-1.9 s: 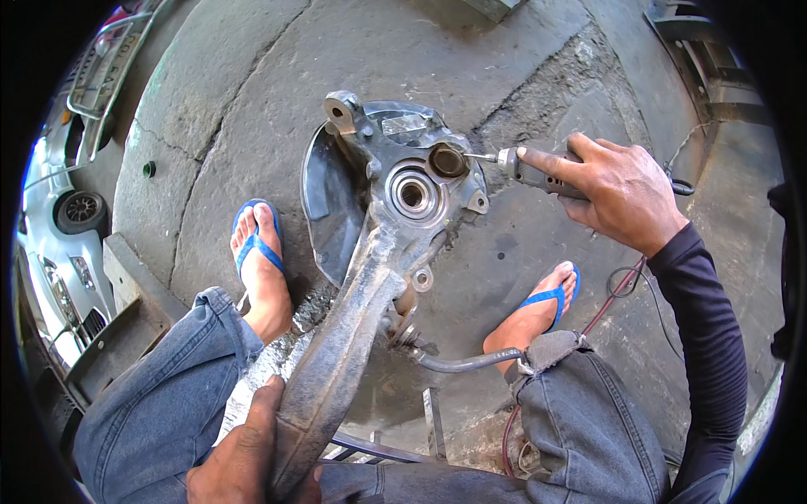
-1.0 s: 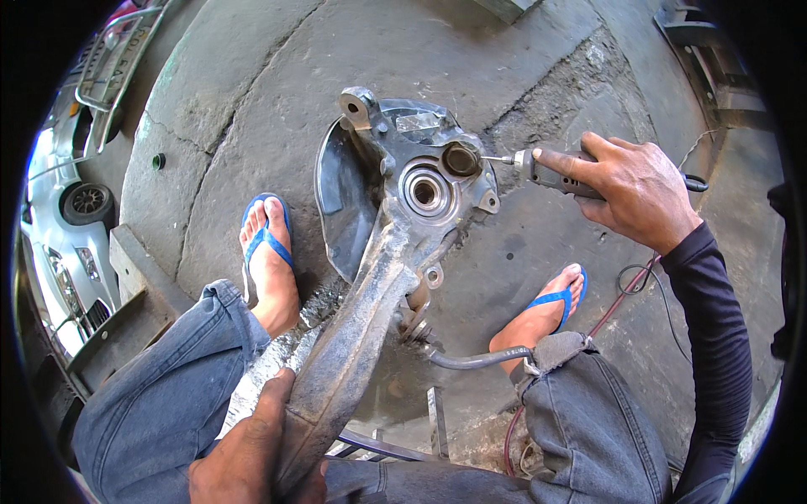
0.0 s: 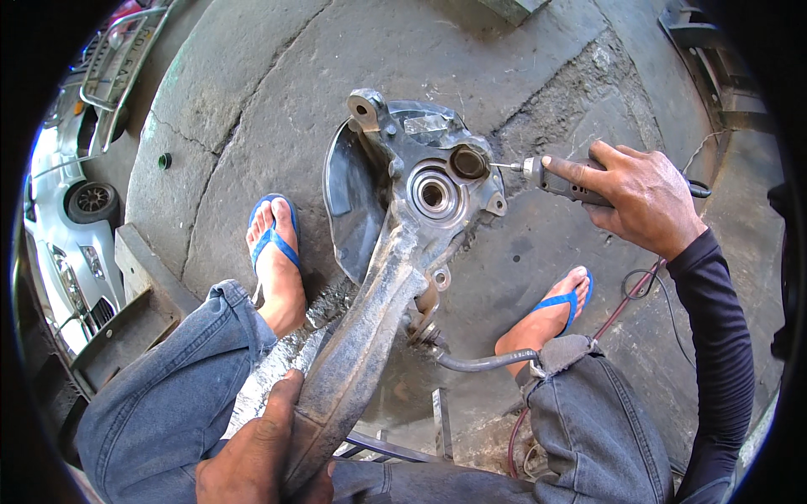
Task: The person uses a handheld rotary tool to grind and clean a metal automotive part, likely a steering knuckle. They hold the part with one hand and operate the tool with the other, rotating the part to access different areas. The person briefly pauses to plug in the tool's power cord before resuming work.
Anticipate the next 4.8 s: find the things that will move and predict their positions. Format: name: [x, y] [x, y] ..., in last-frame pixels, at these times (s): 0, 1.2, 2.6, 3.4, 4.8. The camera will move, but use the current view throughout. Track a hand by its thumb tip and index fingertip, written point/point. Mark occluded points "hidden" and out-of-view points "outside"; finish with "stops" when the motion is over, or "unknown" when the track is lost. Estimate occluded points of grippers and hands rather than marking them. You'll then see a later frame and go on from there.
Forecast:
metal steering knuckle: [405, 246] [414, 223] [416, 174] [435, 168] [453, 171]
gray handheld rotary tool: [571, 180] [573, 218] [520, 240] [519, 233] [517, 233]
left hand: [312, 470]/[293, 371] [237, 458]/[196, 325] [168, 358]/[127, 215] [164, 339]/[129, 203] [181, 352]/[137, 225]
right hand: [599, 204]/[549, 157] [573, 251]/[577, 180] [518, 266]/[523, 200] [508, 265]/[523, 198] [505, 266]/[525, 200]

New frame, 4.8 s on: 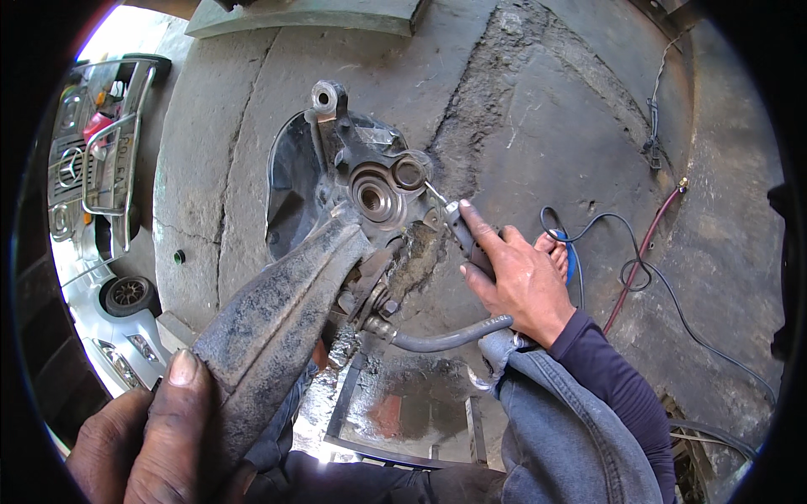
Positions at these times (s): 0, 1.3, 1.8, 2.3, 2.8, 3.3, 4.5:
gray handheld rotary tool: [472, 239] [476, 231] [473, 226] [476, 228] [475, 217] [472, 202] [468, 179]
left hand: [187, 392]/[152, 332] [199, 386]/[167, 338] [195, 383]/[167, 341] [195, 385]/[165, 346] [193, 377]/[167, 344] [186, 377]/[160, 347] [184, 379]/[159, 356]
right hand: [469, 274]/[469, 205] [483, 260]/[471, 193] [485, 258]/[468, 191] [487, 261]/[470, 195] [486, 249]/[467, 182] [491, 231]/[456, 167] [492, 203]/[443, 151]

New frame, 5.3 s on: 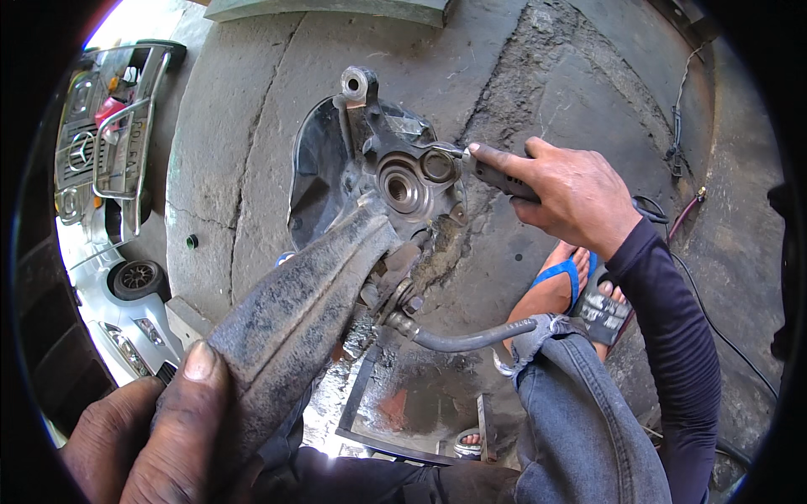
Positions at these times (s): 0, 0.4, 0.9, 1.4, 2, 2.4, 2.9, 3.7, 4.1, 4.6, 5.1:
metal steering knuckle: [368, 220] [365, 220] [342, 222] [300, 228] [292, 308] [328, 275] [351, 226] [430, 315] [456, 338] [437, 396] [423, 406]
gray handheld rotary tool: [506, 176] [505, 176] [507, 177] [513, 179] [510, 100] [432, 1] outside [313, 344] [338, 250] [309, 414] [331, 428]
left hand: [206, 372]/[178, 355] [205, 371]/[177, 358] [217, 383]/[185, 374] [212, 393]/[179, 391] [224, 394]/[218, 339] [228, 313]/[228, 274] [249, 261]/[231, 218] [250, 367]/[258, 288] [281, 402]/[311, 331] [337, 425]/[348, 414] [348, 446]/[340, 415]
right hand: [526, 201]/[478, 147] [528, 201]/[479, 146] [528, 203]/[477, 146] [538, 205]/[486, 147] [495, 150]/[509, 76] [300, 155]/outside outside/[470, 450] [284, 397]/[320, 265] [310, 302]/[367, 202] [308, 442]/[338, 373] [387, 452]/[409, 391]

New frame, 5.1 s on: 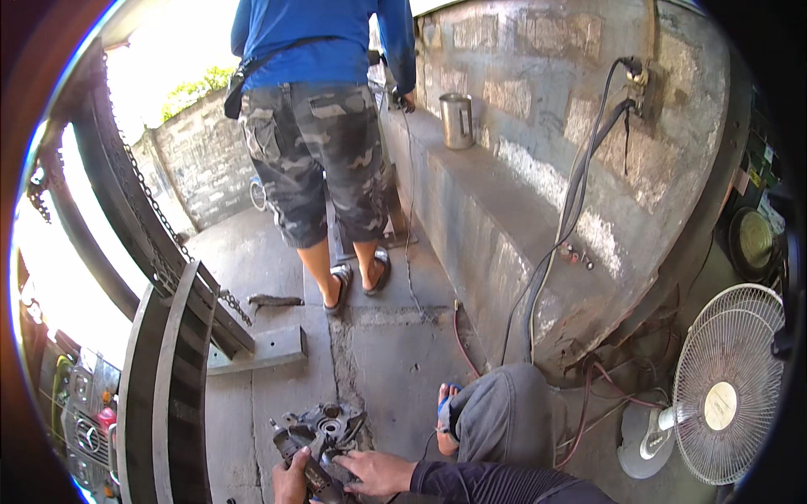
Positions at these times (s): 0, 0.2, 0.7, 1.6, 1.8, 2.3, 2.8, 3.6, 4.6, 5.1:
metal steering knuckle: [323, 435] [326, 431] [328, 432] [321, 424] [322, 423] [309, 417] [327, 419] [320, 425] [320, 436] [322, 438]
gray handheld rotary tool: [309, 469] [312, 472] [289, 446] [290, 430] [289, 432] hidden hidden hidden [294, 444] [294, 447]
black power plug with pale cord: [628, 105] [628, 105] [628, 105] [628, 105] [628, 105] [628, 105] [628, 105] [628, 93] [643, 248] [617, 312]
right hand: [347, 490]/[336, 456] [356, 491]/[340, 462] [359, 496]/[362, 487] [368, 496]/[370, 488] [368, 499]/[366, 491] [378, 491]/[366, 477] [547, 329]/[535, 312] [625, 96]/[624, 95] [638, 244]/[645, 242] [613, 315]/[619, 308]

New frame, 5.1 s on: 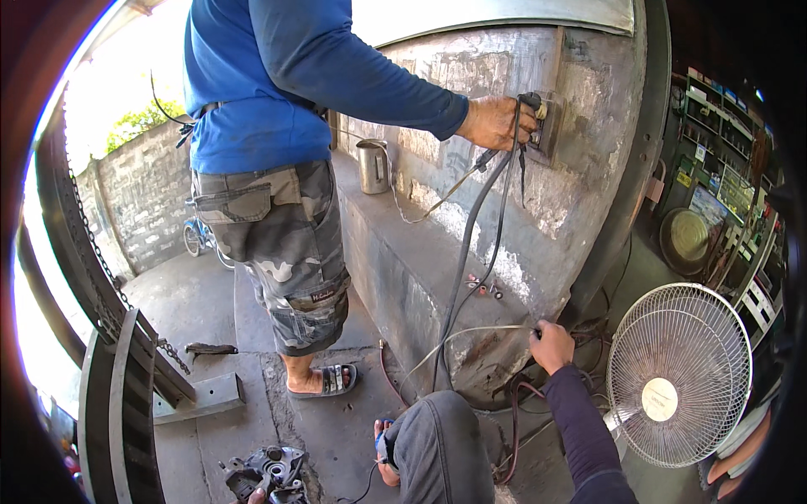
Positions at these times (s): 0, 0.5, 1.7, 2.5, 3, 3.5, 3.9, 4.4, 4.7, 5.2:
metal steering knuckle: [267, 476] [256, 477] [230, 469] stops
gray handheld rotary tool: [243, 486] [267, 503] [312, 442] [306, 443] [305, 444] [303, 444] [304, 442] [298, 438] stops
left hand: [257, 487]/outside [261, 489]/[265, 501] [217, 492]/[207, 478] [211, 488]/[200, 475] stops
right hand: [532, 336]/[539, 328] [345, 472]/[334, 437] [318, 450]/[307, 433] [314, 451]/[298, 437] unknown

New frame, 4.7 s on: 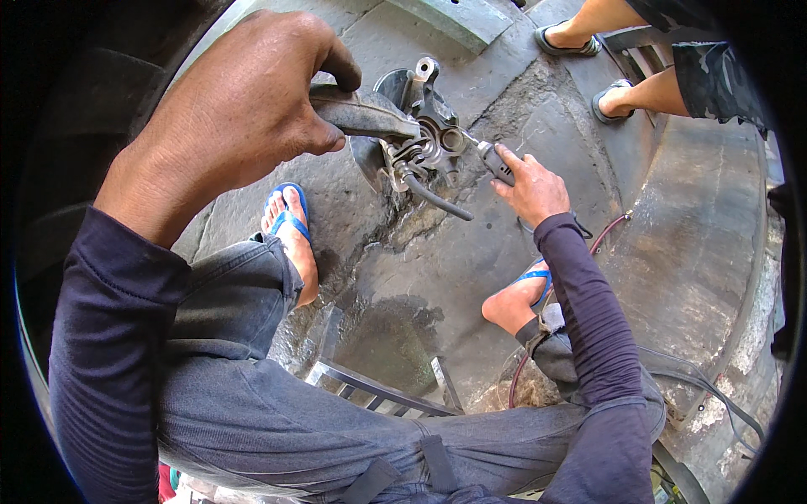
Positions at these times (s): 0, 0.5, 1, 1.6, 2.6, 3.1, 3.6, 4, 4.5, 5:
metal steering knuckle: [412, 129] [412, 130] [412, 130] [406, 131] [408, 129] [425, 130] [430, 132] [429, 130] [429, 132] [416, 136]
gray handheld rotary tool: [499, 165] [501, 163] [499, 160] [496, 153] [494, 154] [479, 164] [474, 180] [481, 195] [486, 191] [491, 216]
left hand: [324, 135]/[333, 81] [324, 137]/[333, 81] [326, 135]/[337, 79] [331, 134]/[342, 82] [332, 131]/[344, 78] [321, 146]/[331, 87] [305, 157]/[315, 92] [296, 164]/[307, 98] [295, 161]/[299, 99] [258, 154]/[255, 104]
right hand: [498, 185]/[501, 149] [501, 183]/[501, 146] [501, 182]/[501, 144] [503, 175]/[498, 138] [499, 173]/[496, 140] [483, 184]/[485, 156] [475, 202]/[478, 169] [479, 215]/[483, 182] [480, 208]/[488, 179] [481, 226]/[491, 203]

